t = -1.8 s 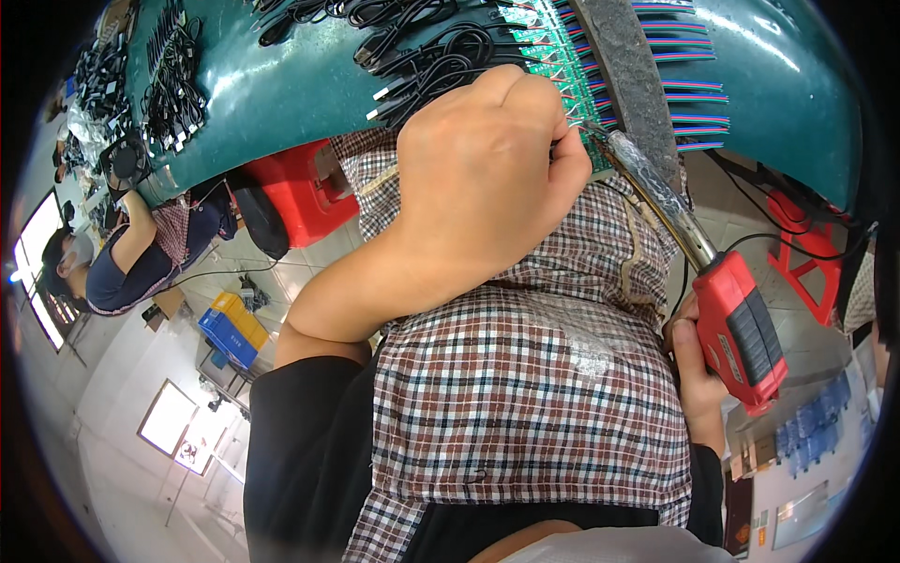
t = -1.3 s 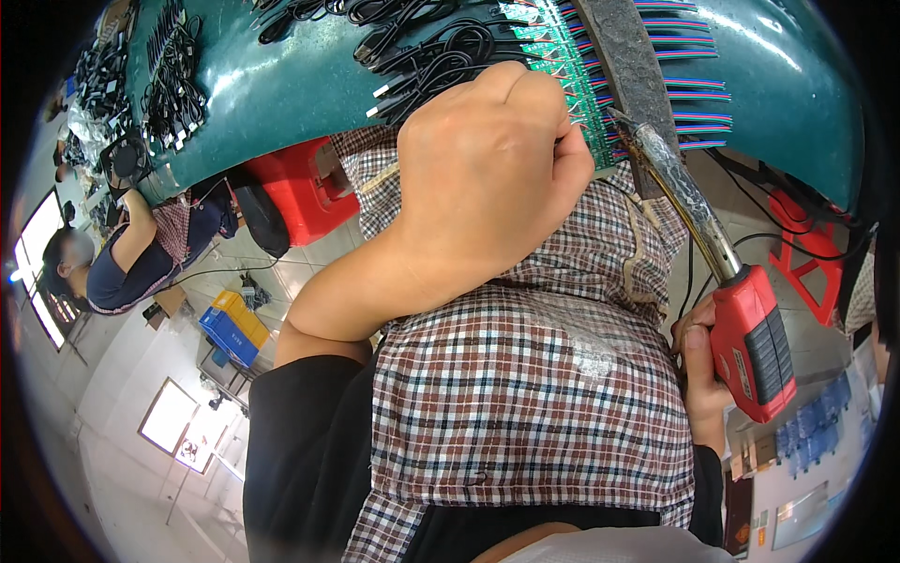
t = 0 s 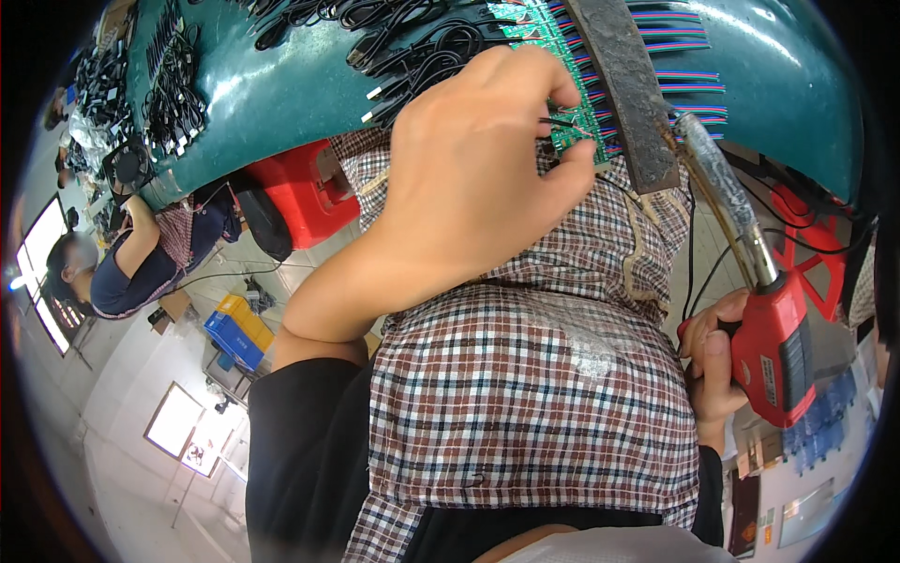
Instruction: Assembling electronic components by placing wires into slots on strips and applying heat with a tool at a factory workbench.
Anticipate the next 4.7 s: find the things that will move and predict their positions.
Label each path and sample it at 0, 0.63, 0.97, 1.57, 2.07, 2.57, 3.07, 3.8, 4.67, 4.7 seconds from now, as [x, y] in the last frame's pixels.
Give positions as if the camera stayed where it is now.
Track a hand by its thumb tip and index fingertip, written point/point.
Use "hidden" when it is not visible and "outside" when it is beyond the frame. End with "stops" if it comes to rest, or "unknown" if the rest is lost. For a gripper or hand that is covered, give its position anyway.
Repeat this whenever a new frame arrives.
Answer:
red soldering gun: [768, 318] [731, 304] [729, 301] [740, 307] [771, 308] [777, 301] [786, 304] [762, 195] [825, 237] [830, 246]
coiled black USB cable: [553, 122] [543, 134] [547, 138] [546, 138] [526, 130] [526, 130] [526, 130] hidden hidden hidden
coiled black USB cable: hidden hidden hidden hidden hidden [304, 17] [385, 44] [615, 197] [633, 219] [621, 203]
left hand: [569, 139]/[562, 119] [551, 126]/[537, 124] [554, 126]/[536, 130] [550, 126]/[535, 128] [332, 20]/[321, 12] [250, 42]/[246, 29] [113, 54]/[121, 45] [593, 203]/[599, 169] [604, 222]/[595, 206] [586, 205]/[577, 188]
right hand: [703, 333]/[722, 305] [681, 336]/[691, 309] [683, 332]/[692, 304] [688, 330]/[702, 305] [709, 329]/[719, 304] [713, 323]/[728, 296] [723, 319]/[739, 293] [626, 233]/[656, 187] [678, 237]/[762, 182] [689, 233]/[770, 185]

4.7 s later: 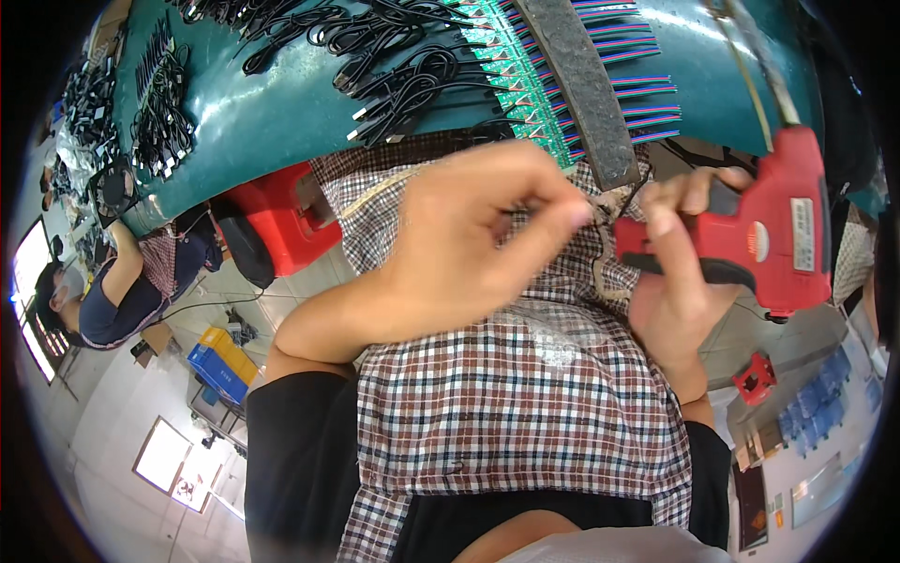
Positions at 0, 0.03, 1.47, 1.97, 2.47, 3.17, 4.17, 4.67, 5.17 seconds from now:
red soldering gun: [782, 204] [789, 212] [701, 290] [718, 304] [719, 304] [703, 299] [729, 303] [742, 294] [738, 283]
coiled black USB cable: [602, 214] [590, 201] hidden [515, 133] [524, 133] hidden hidden [491, 160] [491, 160]
coiled black USB cable: hidden hidden hidden hidden hidden hidden hidden [247, 66] [286, 37]
left hand: [575, 219]/[566, 206] [558, 205]/[549, 191] unknown
right hand: [644, 226]/[717, 167] [655, 222]/[725, 169] [650, 319]/[663, 294] [666, 321]/[669, 315] [665, 329]/[673, 305] [649, 329]/[662, 304] [672, 323]/[683, 304] [688, 317]/[699, 287] [684, 312]/[694, 279]

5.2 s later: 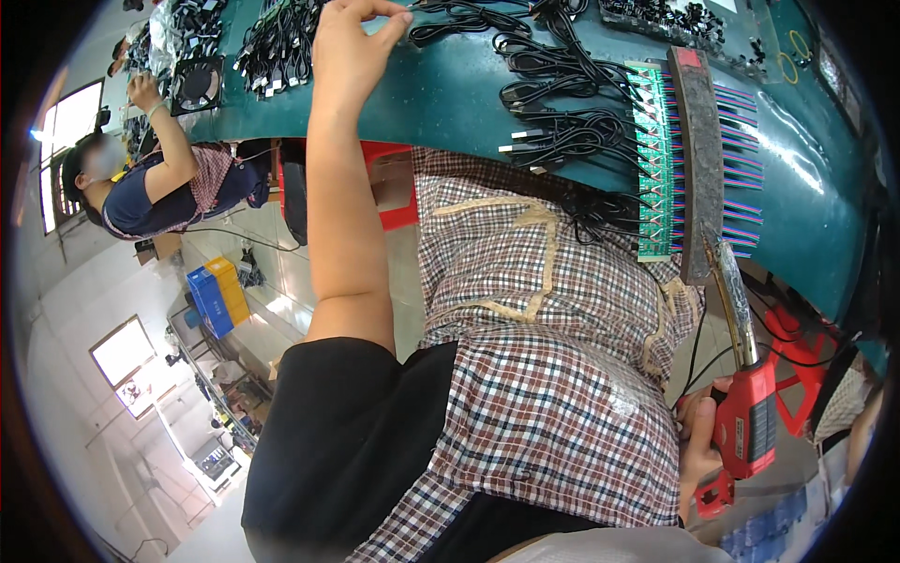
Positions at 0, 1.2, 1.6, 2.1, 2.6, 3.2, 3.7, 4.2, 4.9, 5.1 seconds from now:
red soldering gun: [748, 391] [775, 332] [774, 335] [766, 326] [759, 382] [717, 396] [725, 404] [717, 407] [738, 415] [758, 407]
coiled black USB cable: [453, 24] [633, 268] [629, 265] [635, 278] [639, 246] [636, 243] [635, 243] [640, 246] stops
left hand: [398, 21]/[385, 14] [647, 271]/[645, 265] [649, 266]/[645, 260] [654, 284]/[652, 276] [634, 249]/[636, 245] [633, 241]/[639, 241] stops
right hand: [698, 403]/[714, 379] [685, 348]/[729, 292] [684, 349]/[728, 295] [678, 350]/[719, 294] [691, 394]/[724, 360] [671, 412]/[685, 390] [672, 417]/[687, 398] [664, 421]/[679, 398] [681, 417]/[694, 407] [707, 407]/[714, 399]

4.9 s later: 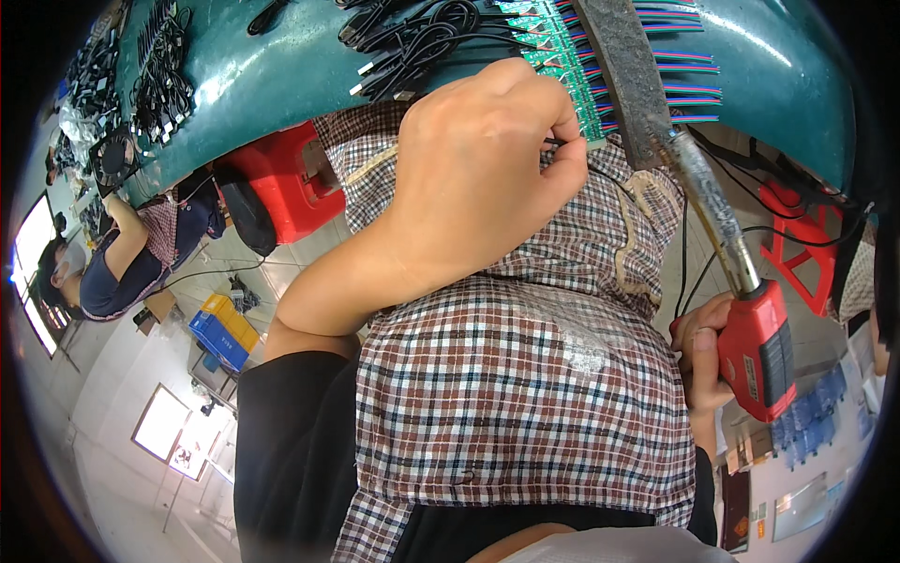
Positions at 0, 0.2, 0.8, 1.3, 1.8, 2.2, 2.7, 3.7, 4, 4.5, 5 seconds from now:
red soldering gun: [755, 318] [778, 308] [819, 156] [637, 6] [852, 225] [847, 191] [847, 229] [769, 30] [753, 2] [757, 22] outside
dark metal weight bar: [626, 61] [626, 61] [626, 61] outside [783, 41] [760, 54] [770, 85] hidden hidden hidden outside
green circuit board strip with ribbon wires: [564, 53] [564, 53] [564, 53] [554, 52] [537, 75] [137, 47] [176, 32] [81, 116] hidden hidden hidden
stack of circuit boards with black cables: [162, 76] [162, 76] [162, 76] [162, 76] [162, 76] [162, 76] [182, 52] [92, 116] hidden hidden hidden
coiled black USB cable: [556, 142] [557, 144] [528, 136] [502, 130] hidden hidden hidden hidden hidden hidden hidden
right hand: [688, 331]/[700, 317] [714, 318]/[722, 305] [717, 161]/[750, 115] [596, 70]/[673, 12] [755, 108]/[813, 136] [745, 116]/[794, 124] [747, 140]/[794, 138] [759, 91]/[812, 72] [748, 65]/[794, 47] [757, 60]/[783, 38] [755, 58]/[780, 34]

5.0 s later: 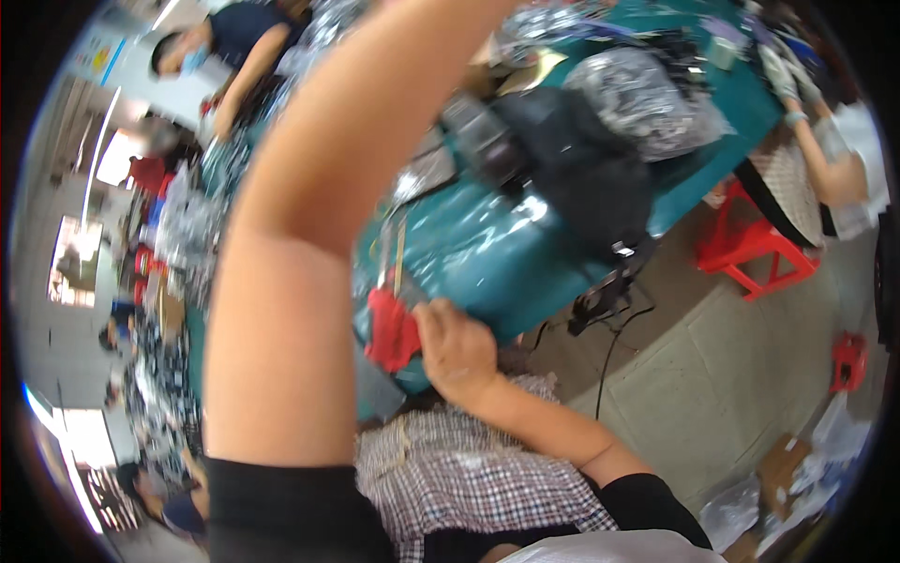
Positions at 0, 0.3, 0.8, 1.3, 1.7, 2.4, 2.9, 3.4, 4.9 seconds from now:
red soldering gun: [391, 321] [401, 304] [426, 300] [432, 293] [485, 317] [416, 307] [414, 309] [410, 332] [482, 352]
dark metal weight bar: [412, 293] [412, 293] [412, 293] [412, 293] [421, 292] [387, 322] [395, 323] [387, 343] [396, 360]
green circuit board strip with ribbon wires: [321, 229] [321, 229] [321, 229] [313, 213] [272, 254] [376, 358] [390, 354] [387, 367] [363, 383]
left hand: [592, 2]/[557, 0] [263, 85]/[268, 85] [318, 241]/[288, 239] [292, 221]/[289, 227] [209, 202]/[215, 206] [330, 318]/[353, 318] [363, 327]/[366, 324] [370, 340]/[358, 335] [331, 295]/[330, 293]
right hand: [426, 329]/[421, 306] [425, 333]/[416, 303] [440, 329]/[435, 295] [443, 324]/[438, 294] [438, 331]/[465, 300] [402, 348]/[415, 307] [419, 337]/[407, 308] [412, 360]/[402, 333] [465, 378]/[473, 343]

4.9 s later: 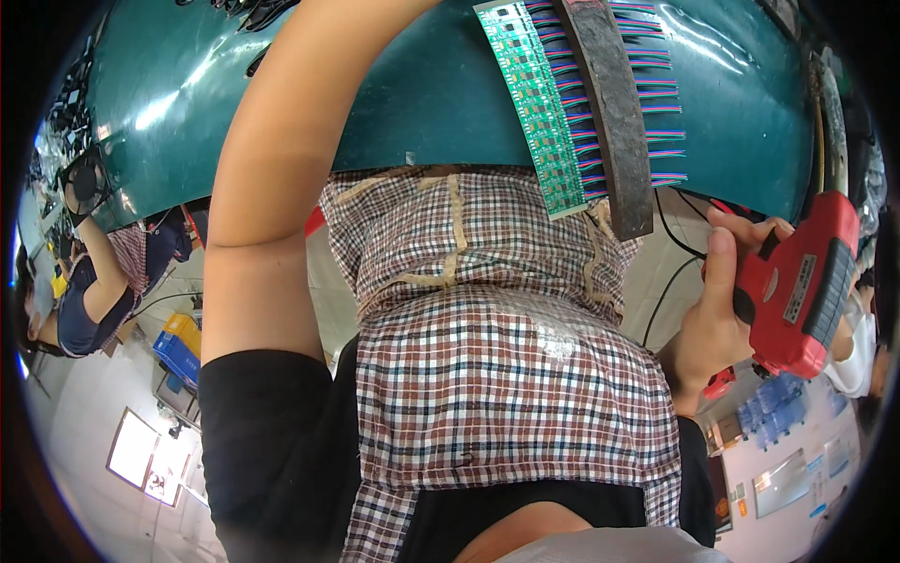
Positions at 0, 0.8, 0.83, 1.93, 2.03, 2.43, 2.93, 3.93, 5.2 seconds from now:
red soldering gun: [804, 267] [778, 297] [778, 298] [740, 258] [741, 254] [729, 254] stops
left hand: outside [506, 4]/outside [497, 18]/[490, 7] [479, 38]/[475, 24] [482, 39]/[478, 26] [496, 54]/[495, 42] [494, 59]/[495, 45] [502, 61]/[492, 53] unknown
right hand: [713, 232]/[764, 213] [686, 281]/[736, 250] [684, 283]/[734, 251] [645, 323]/[668, 243] [639, 308]/[666, 243] [640, 294]/[659, 260] [646, 287]/[658, 279] [650, 289]/[664, 262] [652, 291]/[663, 280]

